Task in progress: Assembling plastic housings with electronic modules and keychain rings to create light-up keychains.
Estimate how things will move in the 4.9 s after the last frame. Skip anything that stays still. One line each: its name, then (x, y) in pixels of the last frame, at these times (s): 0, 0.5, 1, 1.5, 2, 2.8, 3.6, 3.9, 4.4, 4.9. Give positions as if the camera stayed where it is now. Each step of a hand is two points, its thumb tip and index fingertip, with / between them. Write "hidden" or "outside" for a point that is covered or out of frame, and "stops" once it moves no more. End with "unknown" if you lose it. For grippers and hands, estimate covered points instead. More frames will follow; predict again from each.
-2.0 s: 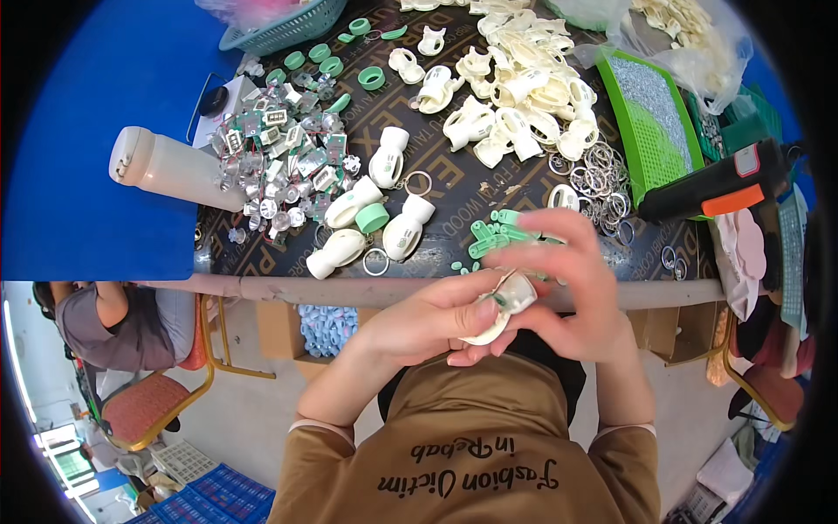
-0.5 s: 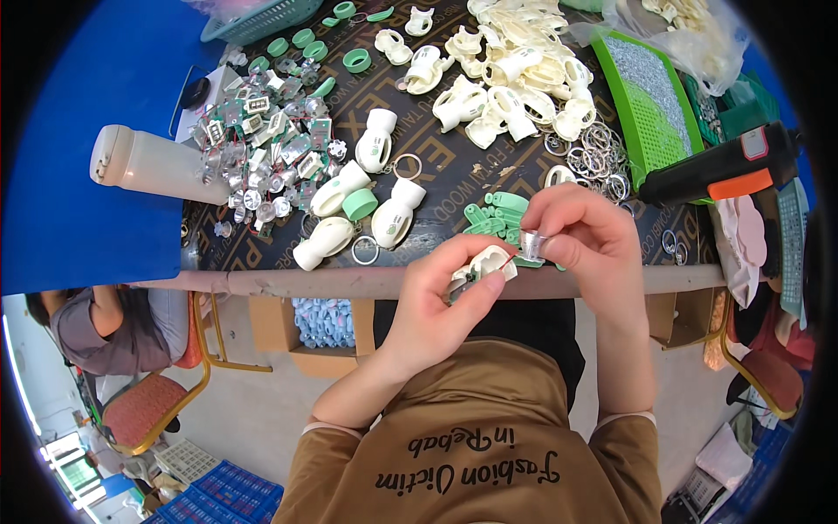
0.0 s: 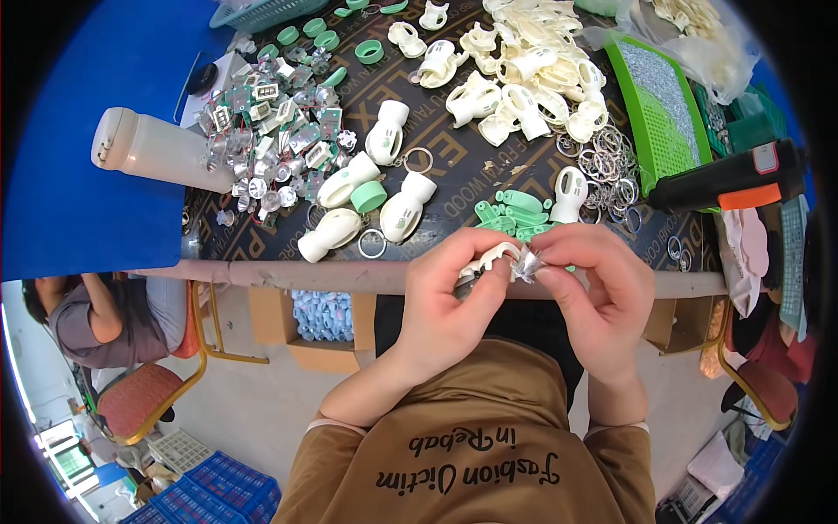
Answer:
cream housing half (base): (490, 261) (491, 264) (488, 289) (494, 332) (498, 343) (497, 234) (505, 223) (502, 223) (495, 221) (471, 231)
LED module with silver reflector: (522, 265) (500, 275) (496, 299) (499, 332) (487, 332) (477, 231) (498, 227) (495, 227) (484, 226) (460, 231)
small green button: hidden hidden hidden hidden hidden (560, 192) (512, 246) (503, 240) hidden hidden
left hand: (502, 267)/(508, 248) (503, 295)/(495, 248) (494, 316)/(484, 265) (503, 346)/(500, 314) (481, 352)/(495, 302) (465, 271)/(447, 218) (494, 271)/(481, 231) (489, 271)/(475, 234) (479, 265)/(464, 226) (452, 265)/(442, 232)
right hand: (545, 271)/(548, 258) (531, 272)/(536, 266) (511, 302)/(533, 278) (521, 334)/(551, 306) (565, 251)/(567, 243) (569, 205)/(570, 194) (530, 249)/(526, 238) (533, 260)/(520, 237) (523, 254)/(520, 231) (553, 141)/(551, 134)

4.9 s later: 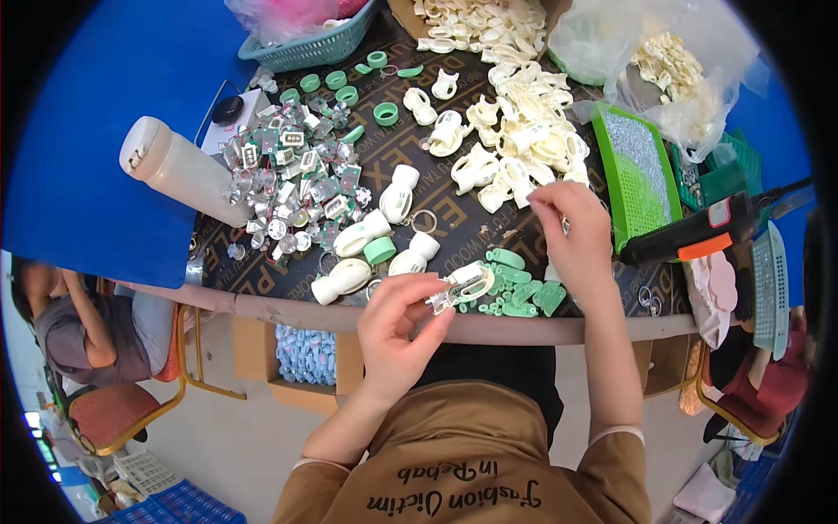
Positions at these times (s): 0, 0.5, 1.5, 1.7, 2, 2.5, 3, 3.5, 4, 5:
cream housing half (base): (466, 286) (465, 285) (471, 293) (483, 301) (501, 310) stops
LED module with silver reflector: (457, 286) (456, 285) (460, 289) (475, 301) hidden hidden hidden hidden hidden hidden
cream housing half (cover): hidden hidden (520, 217) (522, 278) (509, 301) stops
left hand: (449, 315)/(442, 286) (447, 310)/(441, 282) (448, 319)/(431, 273) (474, 327)/(448, 272) (490, 334)/(467, 276) (490, 328)/(493, 284) (493, 328)/(488, 275) (493, 327)/(491, 270) (493, 325)/(490, 267) (489, 322)/(492, 273)
right hand: (538, 210)/(536, 203) (483, 79)/(480, 73) (544, 222)/(514, 189) (547, 279)/(534, 245) (542, 300)/(539, 272) (531, 318)/(531, 279) (531, 318)/(535, 274) (546, 306)/(534, 276) unknown

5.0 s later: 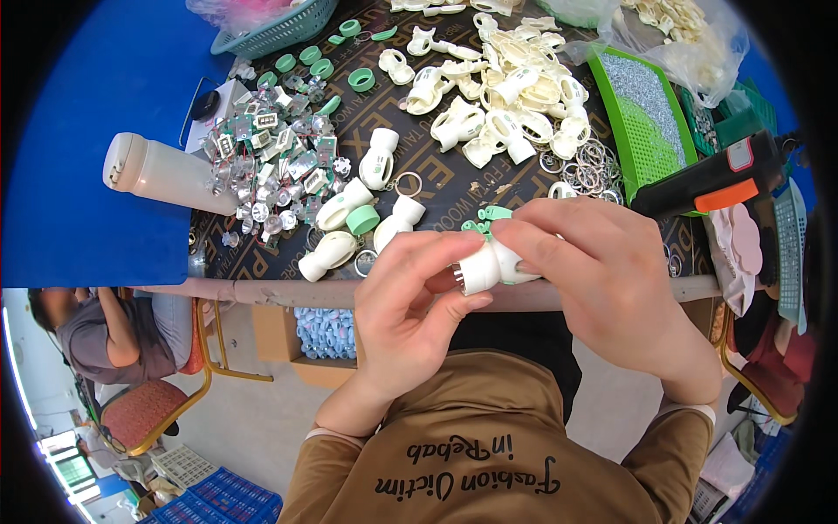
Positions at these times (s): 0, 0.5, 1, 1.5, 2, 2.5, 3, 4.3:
cream housing half (base): (492, 272) (493, 271) (495, 278) (472, 295) (451, 290) (497, 272) (493, 272) (474, 321)
cream housing half (cover): (495, 265) (496, 265) (495, 272) (469, 292) (447, 289) (494, 276) (490, 276) (467, 326)
metal key ring with chain: hidden hidden hidden hidden (621, 231) (592, 285) (582, 283) (502, 312)
left hand: (478, 290)/(472, 234) (476, 284)/(473, 234) (484, 302)/(470, 237) (473, 295)/(499, 264) (470, 307)/(468, 265) (537, 299)/(519, 250) (534, 297)/(516, 247) (457, 320)/(497, 288)
right hand: (534, 271)/(516, 229) (545, 267)/(521, 233) (526, 281)/(509, 229) (562, 272)/(563, 228) (623, 244)/(626, 238) (618, 280)/(604, 282) (611, 278)/(595, 275) (520, 337)/(528, 305)

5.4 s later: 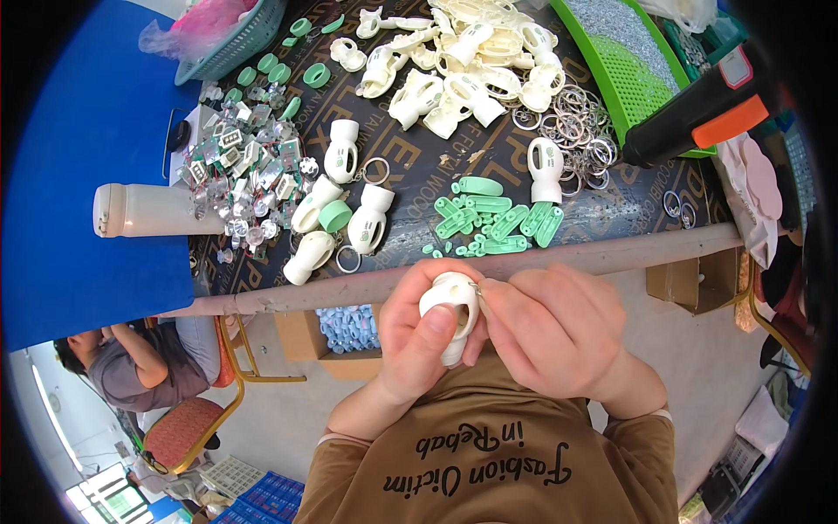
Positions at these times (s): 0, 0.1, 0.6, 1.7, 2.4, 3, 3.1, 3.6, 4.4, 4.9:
cream housing half (base): (453, 310) (456, 309) (475, 291) (495, 298) (491, 270) (487, 299) (487, 295) (481, 262) (475, 277) (505, 279)
small green button: hidden hidden hidden (504, 298) (507, 273) (499, 295) (500, 289) (501, 265) (497, 276) hidden
cream housing half (cover): (448, 312) (451, 309) (472, 290) (494, 289) (487, 265) (485, 292) (486, 288) (477, 258) (472, 273) (504, 274)
metal key ring with chain: (479, 290) (484, 282) (512, 275) hidden hidden hidden hidden (506, 198) hidden hidden
left hand: (439, 311)/(474, 273) (439, 301)/(478, 268) (461, 264)/(481, 247) (488, 308)/(475, 256) (502, 301)/(484, 258) (489, 313)/(469, 265) (487, 311)/(470, 264) (499, 287)/(465, 250) (492, 301)/(459, 261) (481, 311)/(482, 304)
right hand: (494, 325)/(499, 279) (499, 319)/(500, 279) (507, 272)/(503, 265) (497, 302)/(498, 256) (535, 286)/(530, 248) (500, 294)/(487, 256) (503, 289)/(490, 254) (528, 274)/(521, 239) (504, 288)/(506, 263) (521, 303)/(504, 231)

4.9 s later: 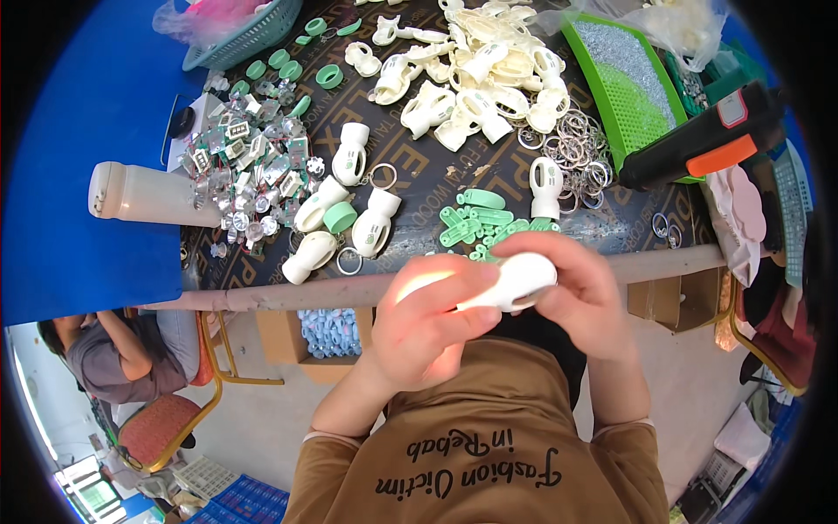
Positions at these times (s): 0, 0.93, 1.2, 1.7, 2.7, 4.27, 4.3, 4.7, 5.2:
cream housing half (base): (511, 286) (497, 273) (496, 282) (483, 271) (487, 283) (484, 282) (485, 279) (496, 273) (497, 271)
small green button: hidden hidden hidden hidden hidden hidden hidden (517, 284) (495, 265)
cream housing half (cover): (511, 280) (497, 273) (496, 282) (483, 271) (487, 283) (484, 282) (485, 279) (496, 270) (497, 262)
metal key ring with chain: hidden hidden (526, 317) hidden hidden (509, 323) (509, 323) hidden hidden
left hand: (483, 316)/(491, 307) (489, 294)/(478, 255) (494, 302)/(489, 246) (502, 304)/(480, 239) (493, 298)/(489, 251) (490, 302)/(478, 254) (494, 302)/(483, 251) (496, 287)/(495, 235) (489, 278)/(482, 243)
right hand: (526, 308)/(513, 241) (525, 285)/(507, 243) (532, 272)/(495, 259) (492, 298)/(481, 254) (514, 293)/(469, 265) (504, 289)/(484, 255) (504, 290)/(482, 259) (526, 278)/(482, 237) (528, 266)/(514, 240)

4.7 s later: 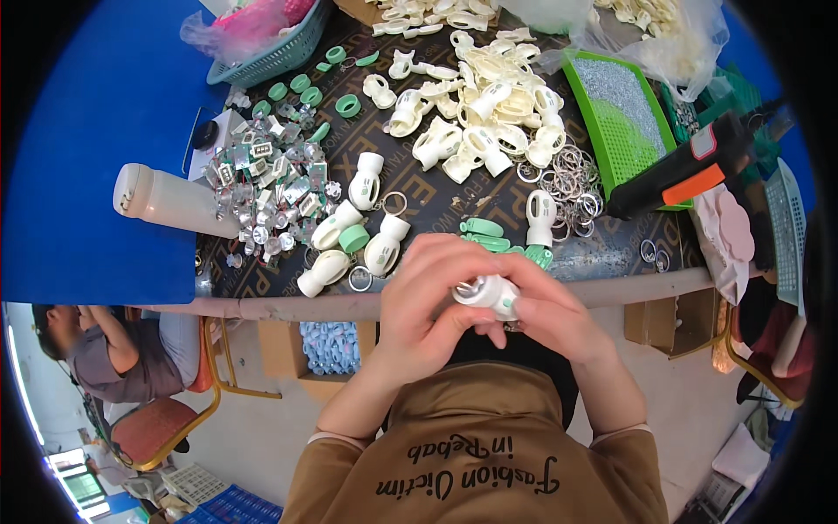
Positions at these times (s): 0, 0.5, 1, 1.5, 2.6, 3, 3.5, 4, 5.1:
cream housing half (base): (488, 295) (489, 294) (498, 285) (495, 290) (491, 304) (488, 308) (490, 307) (493, 297) (368, 259)
small green button: (507, 304) (488, 288) (490, 292) (492, 295) (491, 315) hidden hidden hidden hidden
cream housing half (cover): (488, 292) (489, 286) (498, 279) (495, 285) (490, 300) (488, 305) (490, 305) (492, 296) (368, 256)
left hand: (488, 307)/(488, 262) (482, 299)/(477, 269) (487, 298)/(484, 281) (483, 305)/(480, 295) (482, 328)/(486, 283) (487, 319)/(484, 289) (486, 317)/(488, 286) (486, 318)/(479, 279) (346, 256)/(338, 247)
right hand: (514, 299)/(477, 264) (517, 289)/(504, 266) (518, 292)/(511, 273) (516, 299)/(514, 275) (513, 316)/(506, 295) (512, 318)/(506, 297) (511, 316)/(508, 294) (517, 309)/(509, 282) (496, 509)/(472, 514)

